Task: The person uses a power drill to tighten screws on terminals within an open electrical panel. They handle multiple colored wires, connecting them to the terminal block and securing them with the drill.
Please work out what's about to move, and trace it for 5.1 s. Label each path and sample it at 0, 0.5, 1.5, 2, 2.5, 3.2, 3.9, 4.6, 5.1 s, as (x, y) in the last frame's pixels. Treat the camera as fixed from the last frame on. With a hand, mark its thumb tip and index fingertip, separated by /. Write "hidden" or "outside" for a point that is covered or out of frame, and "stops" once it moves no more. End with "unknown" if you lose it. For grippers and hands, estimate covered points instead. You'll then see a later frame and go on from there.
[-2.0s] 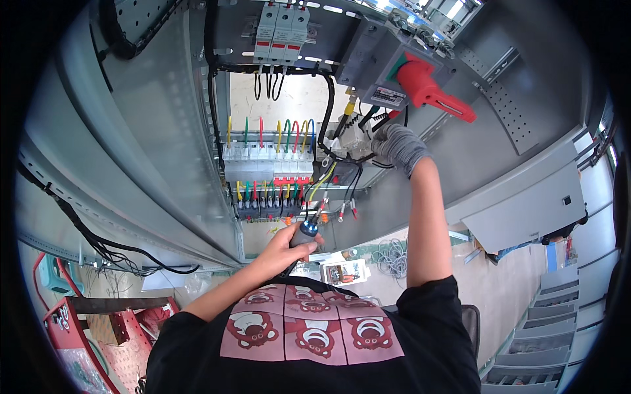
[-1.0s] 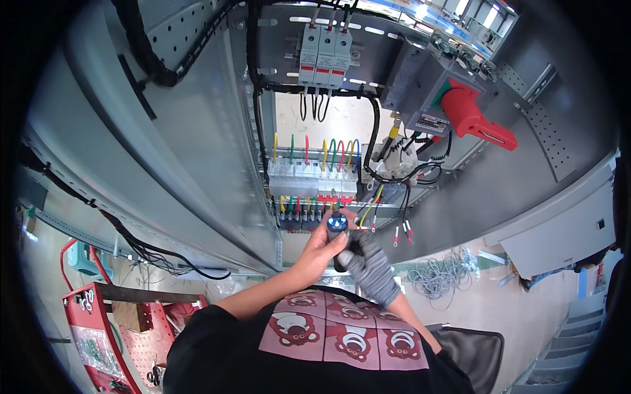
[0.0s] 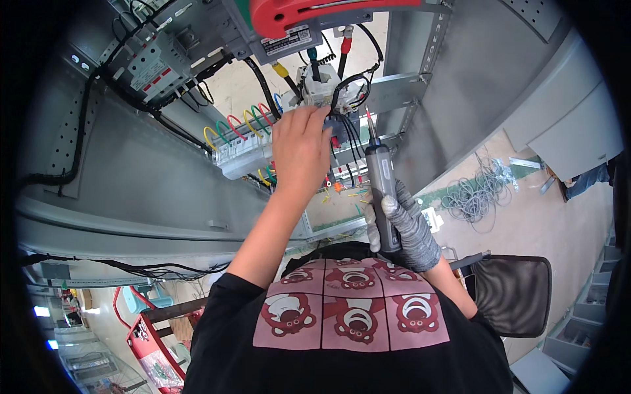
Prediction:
gray electric screwdriver: (383, 187) (389, 183) (370, 72) (354, 66) (354, 70) (352, 71) (363, 76) (389, 76) (390, 77)
black wire bundle with red-sleeved ring terminals: (337, 114) (335, 111) (342, 119) (328, 118) (324, 108) (320, 112) (308, 108) (327, 113) (341, 117)
left hand: (326, 133)/(326, 112) (310, 132)/(330, 108) (322, 133)/(340, 106) (320, 125)/(317, 122) (318, 112)/(306, 105) (291, 146)/(301, 125) (283, 109)/(282, 102) (332, 117)/(352, 86) (330, 102)/(344, 77)
right hand: (387, 197)/(372, 187) (390, 202)/(382, 187) (361, 98)/(361, 68) (349, 92)/(352, 62) (354, 91)/(360, 61) (350, 87)/(357, 63) (353, 92)/(364, 67) (363, 88)/(370, 85) (361, 86)/(369, 84)

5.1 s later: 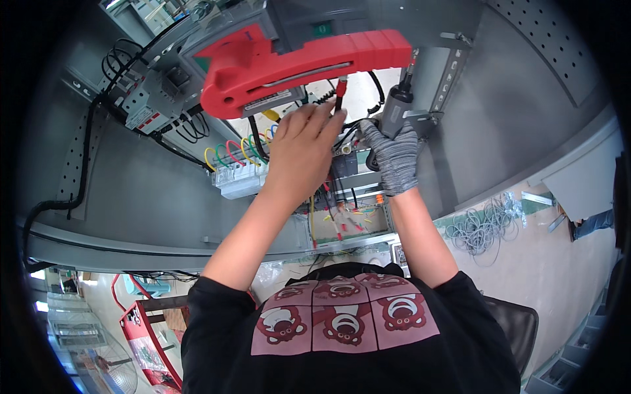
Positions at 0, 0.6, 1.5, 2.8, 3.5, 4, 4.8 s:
gray electric screwdriver: (394, 116) (401, 117) (400, 117) (435, 133) (341, 231) (339, 224) (350, 220)
black wire bundle with red-sleeved ring terminals: (335, 158) (336, 155) (339, 161) (333, 153) (314, 153) stops
left hand: (324, 143)/(339, 119) (326, 146)/(339, 131) (331, 147)/(339, 129) (310, 152)/(333, 131) (295, 144)/(313, 123) (300, 144)/(315, 129) (298, 144)/(311, 131)
right hand: (362, 123)/(371, 121) (368, 119)/(375, 120) (369, 118)/(377, 121) (401, 139)/(410, 132) (353, 226)/(332, 246) (345, 239)/(328, 229) (354, 239)/(342, 218)

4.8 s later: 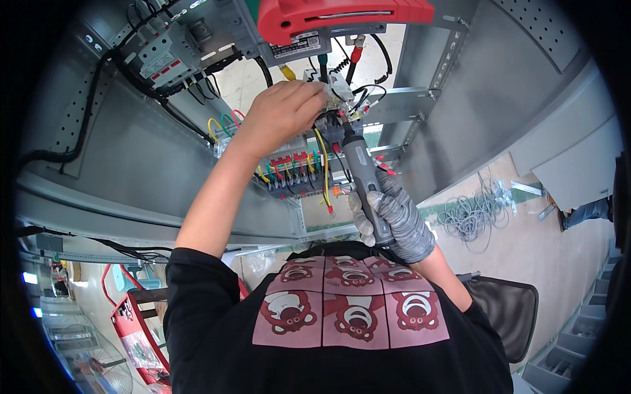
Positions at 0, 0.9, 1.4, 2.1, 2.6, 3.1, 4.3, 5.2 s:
gray electric screwdriver: (365, 178) (364, 174) (362, 180) (364, 196) (421, 222) (473, 251) (387, 187) (383, 183)
clear plastic terminal cover: (329, 98) (325, 98) (326, 100) (322, 114) (386, 124) (465, 173) hidden hidden
left hand: (310, 109)/(326, 94) (306, 109)/(321, 93) (305, 113)/(324, 97) (309, 134)/(312, 115) (372, 145)/(358, 129) (453, 189)/(454, 183) (351, 130)/(337, 126) (345, 126)/(326, 123)
right hand: (371, 194)/(355, 180) (374, 184)/(351, 181) (374, 190)/(352, 182) (374, 213)/(354, 199) (433, 246)/(414, 210) (479, 270)/(467, 239) (393, 201)/(378, 186) (386, 195)/(376, 184)

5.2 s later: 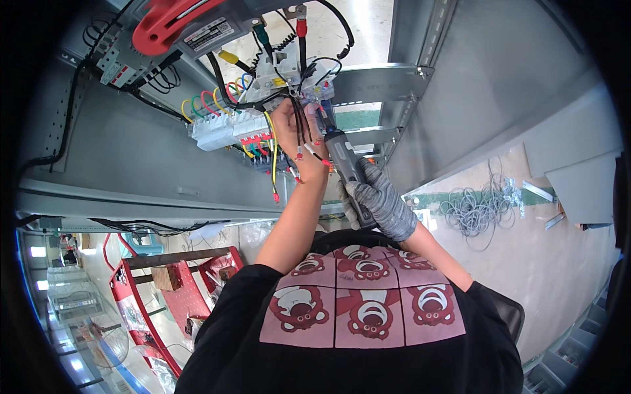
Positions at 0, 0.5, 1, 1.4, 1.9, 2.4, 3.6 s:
left hand: (310, 107)/(293, 103) (307, 106)/(298, 102) (309, 109)/(292, 105) (315, 111)/(297, 110) (308, 115)/(316, 115) (303, 99)/(327, 95) (312, 109)/(337, 100)

